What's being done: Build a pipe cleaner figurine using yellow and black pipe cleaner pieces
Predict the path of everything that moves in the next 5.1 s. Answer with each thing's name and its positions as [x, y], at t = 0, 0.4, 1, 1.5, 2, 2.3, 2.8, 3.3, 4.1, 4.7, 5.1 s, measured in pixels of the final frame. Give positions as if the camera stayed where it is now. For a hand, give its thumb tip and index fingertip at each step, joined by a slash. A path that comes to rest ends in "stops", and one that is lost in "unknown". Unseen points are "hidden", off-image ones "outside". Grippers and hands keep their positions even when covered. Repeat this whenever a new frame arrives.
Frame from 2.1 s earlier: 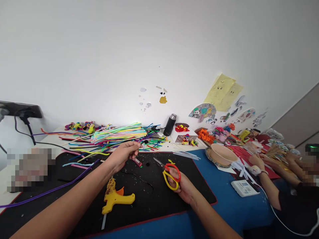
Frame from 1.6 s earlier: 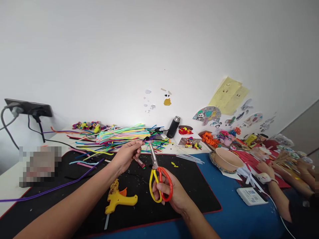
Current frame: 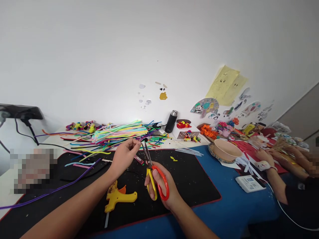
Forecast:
red and yellow scissors: [153, 173] [156, 169] [160, 167] [162, 171] [161, 175] [161, 175] [161, 175] [170, 164] [170, 162] stops
small black pipe cleaner coil: [145, 140] [147, 147] [150, 151] [151, 158] [149, 162] [149, 162] [148, 161] [139, 149] hidden hidden [147, 141]
left hand: [141, 142]/[139, 149] [146, 147]/[144, 152] [148, 152]/[147, 158] [149, 157]/[147, 162] [145, 161]/[144, 164] [145, 162]/[144, 165] [145, 160]/[143, 163] [138, 148]/[135, 152] [143, 144]/[144, 145] [141, 153]/[142, 155] [149, 142]/[145, 143]
right hand: [153, 168]/[145, 164] [156, 163]/[147, 163] [157, 161]/[149, 163] [157, 164]/[151, 167] [154, 168]/[149, 173] [154, 168]/[149, 174] [154, 169]/[149, 173] [161, 158]/[160, 162] [169, 169]/[168, 162] [165, 156]/[163, 158] [152, 144]/[149, 147]

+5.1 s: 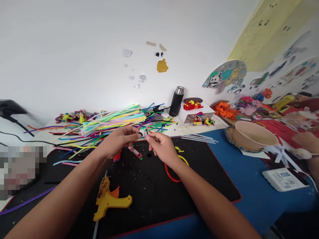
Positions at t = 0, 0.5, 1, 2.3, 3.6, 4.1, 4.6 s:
small black pipe cleaner coil: [141, 134] [145, 142] [146, 142] [140, 135] [144, 140] stops
short thin black pipe cleaner piece: [147, 132] [146, 140] [147, 137] [145, 136] stops
left hand: [142, 136]/[139, 136] [148, 143]/[143, 144] [150, 144]/[145, 144] [143, 134]/[137, 139] [148, 142]/[140, 146] [147, 142]/[141, 146] [148, 138]/[139, 145]

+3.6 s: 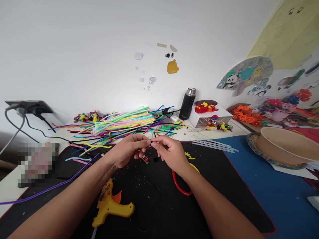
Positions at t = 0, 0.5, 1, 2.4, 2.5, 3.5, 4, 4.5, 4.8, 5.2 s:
left hand: [155, 143]/[146, 147] [153, 144]/[147, 148] [155, 140]/[146, 146] [155, 143]/[145, 148] [156, 143]/[145, 148] [156, 139]/[148, 147] [156, 141]/[151, 142] [155, 142]/[151, 145] stops
right hand: [152, 143]/[150, 143] [152, 143]/[152, 146] [152, 143]/[152, 138] [152, 145]/[152, 145] [152, 145]/[152, 145] [151, 143]/[154, 144] [155, 138]/[156, 141] [156, 136]/[156, 141] [154, 139]/[155, 143] [152, 144]/[151, 138]

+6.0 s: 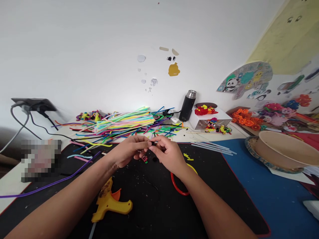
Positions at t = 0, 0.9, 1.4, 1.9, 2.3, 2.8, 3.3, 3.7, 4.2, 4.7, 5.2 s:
small black pipe cleaner coil: [152, 143] [150, 143] [151, 144] [151, 143] [151, 141] [151, 141] [156, 154] [153, 150] [150, 145] [147, 143] [150, 145]
left hand: [154, 144]/[148, 148] [153, 144]/[146, 148] [153, 145]/[146, 149] [153, 144]/[146, 148] [153, 141]/[147, 145] [155, 141]/[149, 146] [152, 155]/[154, 157] [153, 158]/[153, 159] [152, 146]/[148, 146] [150, 144]/[146, 140] [152, 148]/[149, 142]
right hand: [150, 147]/[149, 143] [150, 146]/[150, 146] [150, 147]/[150, 148] [150, 146]/[150, 144] [154, 140]/[153, 143] [155, 143]/[155, 146] [161, 151]/[160, 153] [161, 151]/[161, 152] [157, 143]/[156, 146] [153, 145]/[151, 144] [152, 148]/[150, 146]

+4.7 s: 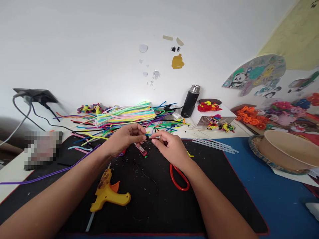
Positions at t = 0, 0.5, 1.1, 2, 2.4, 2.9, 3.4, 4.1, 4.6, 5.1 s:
left hand: [149, 139]/[146, 135] [152, 143]/[149, 136] [152, 142]/[149, 135] [151, 144]/[149, 137] [150, 146]/[149, 138] [149, 142]/[148, 136] [151, 143]/[149, 138] [155, 150]/[157, 150] [158, 151]/[158, 154] [157, 143]/[156, 146]
right hand: [153, 140]/[151, 138] [152, 143]/[150, 140] [151, 143]/[149, 139] [150, 145]/[149, 143] [150, 145]/[149, 145] [152, 141]/[151, 140] [152, 142]/[152, 145] [160, 131]/[161, 135] stops

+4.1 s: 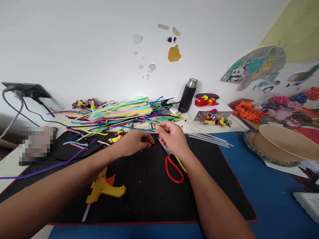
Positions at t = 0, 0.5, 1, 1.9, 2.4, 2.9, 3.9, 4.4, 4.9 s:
left hand: [150, 144]/[153, 144] [154, 146]/[154, 148] [153, 138]/[152, 141] [155, 142]/[156, 143] [144, 136]/[144, 139] [133, 125]/[132, 127] [115, 128]/[115, 129] [120, 130]/[121, 129] [125, 131]/[126, 129]
right hand: [155, 126]/[156, 129] [154, 127]/[154, 130] [154, 128]/[154, 131] [153, 129]/[153, 132] [154, 127]/[154, 130] [153, 128]/[154, 132] [150, 135]/[151, 138] [148, 139]/[148, 141] [146, 141]/[145, 144]

